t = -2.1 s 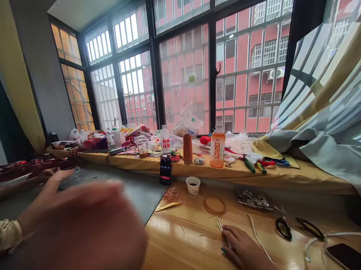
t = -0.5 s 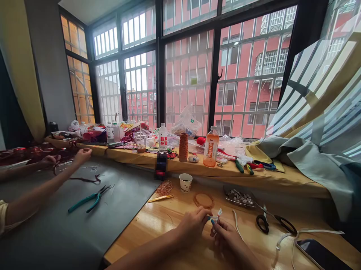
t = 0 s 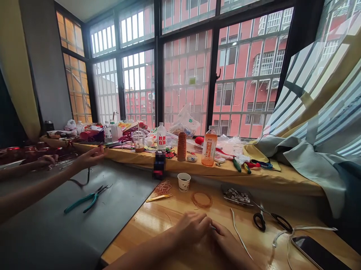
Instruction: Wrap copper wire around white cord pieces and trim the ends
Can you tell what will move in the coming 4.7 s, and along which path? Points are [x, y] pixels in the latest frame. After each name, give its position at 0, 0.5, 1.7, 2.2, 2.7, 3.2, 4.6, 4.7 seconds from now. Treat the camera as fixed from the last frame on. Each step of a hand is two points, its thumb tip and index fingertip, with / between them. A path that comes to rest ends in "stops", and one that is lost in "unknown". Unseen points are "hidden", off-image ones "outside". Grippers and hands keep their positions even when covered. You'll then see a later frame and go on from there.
short white cord piece: [213, 218] [211, 221] [210, 217] [201, 214] [206, 212] [198, 203] [219, 236] [219, 236]
yellow tweezers: [159, 198] [159, 198] [159, 198] [159, 198] [159, 198] [159, 198] [150, 201] [151, 203]
left hand: [211, 228]/[207, 227] [207, 221]/[207, 222] [209, 216]/[211, 216] [202, 208]/[199, 208] [198, 202]/[195, 206] [190, 193]/[193, 195] [167, 199]/[166, 203] [168, 199]/[165, 205]
right hand: [206, 227]/[202, 231] [211, 217]/[214, 223] [211, 217]/[211, 218] [213, 218]/[213, 224] [218, 217]/[219, 224] [233, 206]/[234, 198] [322, 227]/[339, 231] [322, 233]/[354, 248]

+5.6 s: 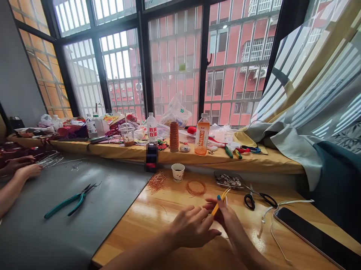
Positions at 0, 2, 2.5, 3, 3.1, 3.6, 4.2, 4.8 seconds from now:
short white cord piece: hidden [199, 197] [196, 189] [202, 193] [203, 200] [206, 207] [201, 194] [207, 204]
yellow tweezers: [219, 203] hidden [218, 202] [220, 220] [220, 219] [223, 214] [223, 205] [213, 202]
left hand: [215, 230]/[215, 221] [196, 207]/[202, 203] [192, 201]/[195, 197] [202, 214]/[205, 204] [205, 218]/[209, 208] [204, 206]/[205, 215] [194, 202]/[197, 203] [199, 210]/[201, 212]

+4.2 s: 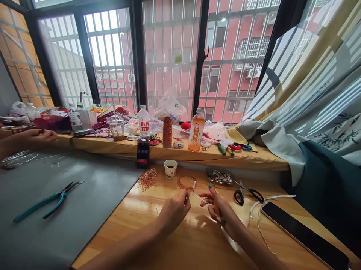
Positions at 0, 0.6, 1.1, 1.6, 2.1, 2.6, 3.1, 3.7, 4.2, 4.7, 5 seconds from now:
short white cord piece: [193, 191] [197, 201] [196, 206] [190, 198] [185, 191] [186, 190] [186, 192] [188, 193] [191, 193] [196, 197] [194, 194]
yellow tweezers: [216, 205] [208, 202] [205, 205] [202, 196] [207, 202] [199, 199] [197, 204] [197, 207] [196, 210] [203, 214] [201, 211]
left hand: [185, 199]/[188, 200] [191, 208]/[192, 209] [197, 213]/[196, 219] unknown
right hand: [208, 188]/[202, 196] [197, 205]/[198, 207] [204, 206]/[198, 204] [208, 199]/[200, 186] [199, 206]/[196, 202] [202, 204]/[196, 196] [201, 209]/[194, 202] [203, 209]/[196, 206] [201, 209]/[199, 215] [203, 221]/[207, 221] [196, 206]/[199, 213]

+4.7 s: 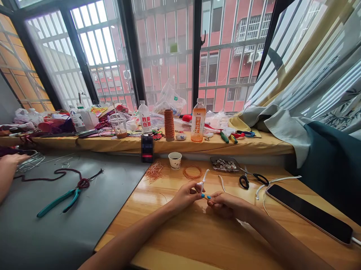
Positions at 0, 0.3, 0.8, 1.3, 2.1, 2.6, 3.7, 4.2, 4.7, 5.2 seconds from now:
short white cord piece: [203, 184] [201, 181] [195, 181] [192, 187] stops
yellow tweezers: [211, 199] [209, 196] [202, 192] [201, 197] [202, 196] [202, 194] [200, 195] [201, 197] [203, 194] [202, 194]
left hand: [206, 195]/[203, 193] [203, 191]/[201, 192] [199, 188]/[194, 180] [193, 179]/[193, 183] [194, 181]/[195, 185] [196, 183]/[197, 187] stops
right hand: [211, 205]/[215, 205] [204, 192]/[206, 199] [207, 195]/[203, 196] [207, 197]/[204, 199] [204, 197]/[203, 199] [205, 196]/[203, 197] [204, 198]/[202, 199] [204, 196]/[202, 196] [204, 195]/[204, 198] [203, 196]/[200, 195]

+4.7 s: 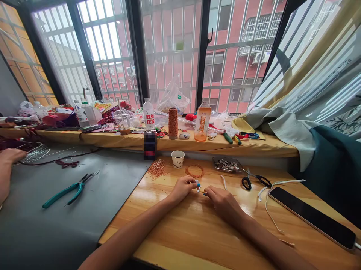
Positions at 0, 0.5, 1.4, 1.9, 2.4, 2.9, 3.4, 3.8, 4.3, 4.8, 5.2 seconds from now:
short white cord piece: [198, 187] [198, 187] [198, 187] [199, 190] [202, 195] [204, 201] [203, 193] [203, 196] [203, 199] [187, 186] [198, 177]
yellow tweezers: [205, 193] [205, 193] [205, 191] [204, 194] hidden hidden hidden hidden hidden hidden [216, 184]
left hand: [199, 184]/[199, 187] [200, 184]/[199, 187] [200, 183]/[199, 186] [201, 186]/[201, 189] [203, 190]/[206, 193] [206, 195]/[208, 197] [202, 191]/[203, 191] [202, 195]/[205, 194] [200, 194]/[203, 194] [189, 182]/[191, 183] [197, 176]/[191, 174]
right hand: [207, 195]/[206, 197] [206, 196]/[203, 194] [206, 193]/[204, 189] [206, 196]/[202, 196] [203, 198]/[212, 208] [204, 204]/[212, 211] [203, 193]/[209, 204] [202, 194]/[207, 207] [203, 195]/[209, 207] [211, 191]/[217, 200] [210, 183]/[208, 184]

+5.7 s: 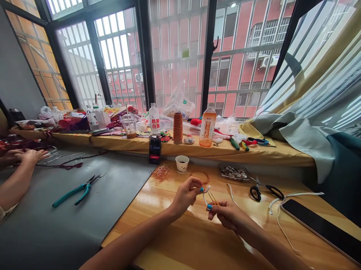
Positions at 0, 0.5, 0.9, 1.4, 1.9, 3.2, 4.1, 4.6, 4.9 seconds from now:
short white cord piece: [206, 195] [206, 201] [204, 193] [208, 193] [200, 189] [197, 187] [213, 199] [214, 203] [206, 188]
left hand: [204, 187]/[201, 186] [206, 190]/[205, 194] [202, 184]/[202, 186] [210, 198]/[211, 198] [205, 194]/[204, 197] [200, 193]/[201, 194] [209, 200]/[209, 199] [206, 199]/[210, 201] [204, 194]/[206, 196]
right hand: [208, 205]/[209, 214] [207, 207]/[212, 216] [208, 202]/[212, 211] [209, 205]/[210, 210] [215, 202]/[205, 194] [220, 200]/[211, 196] [212, 206]/[215, 214] [209, 203]/[209, 212] [215, 202]/[213, 205]

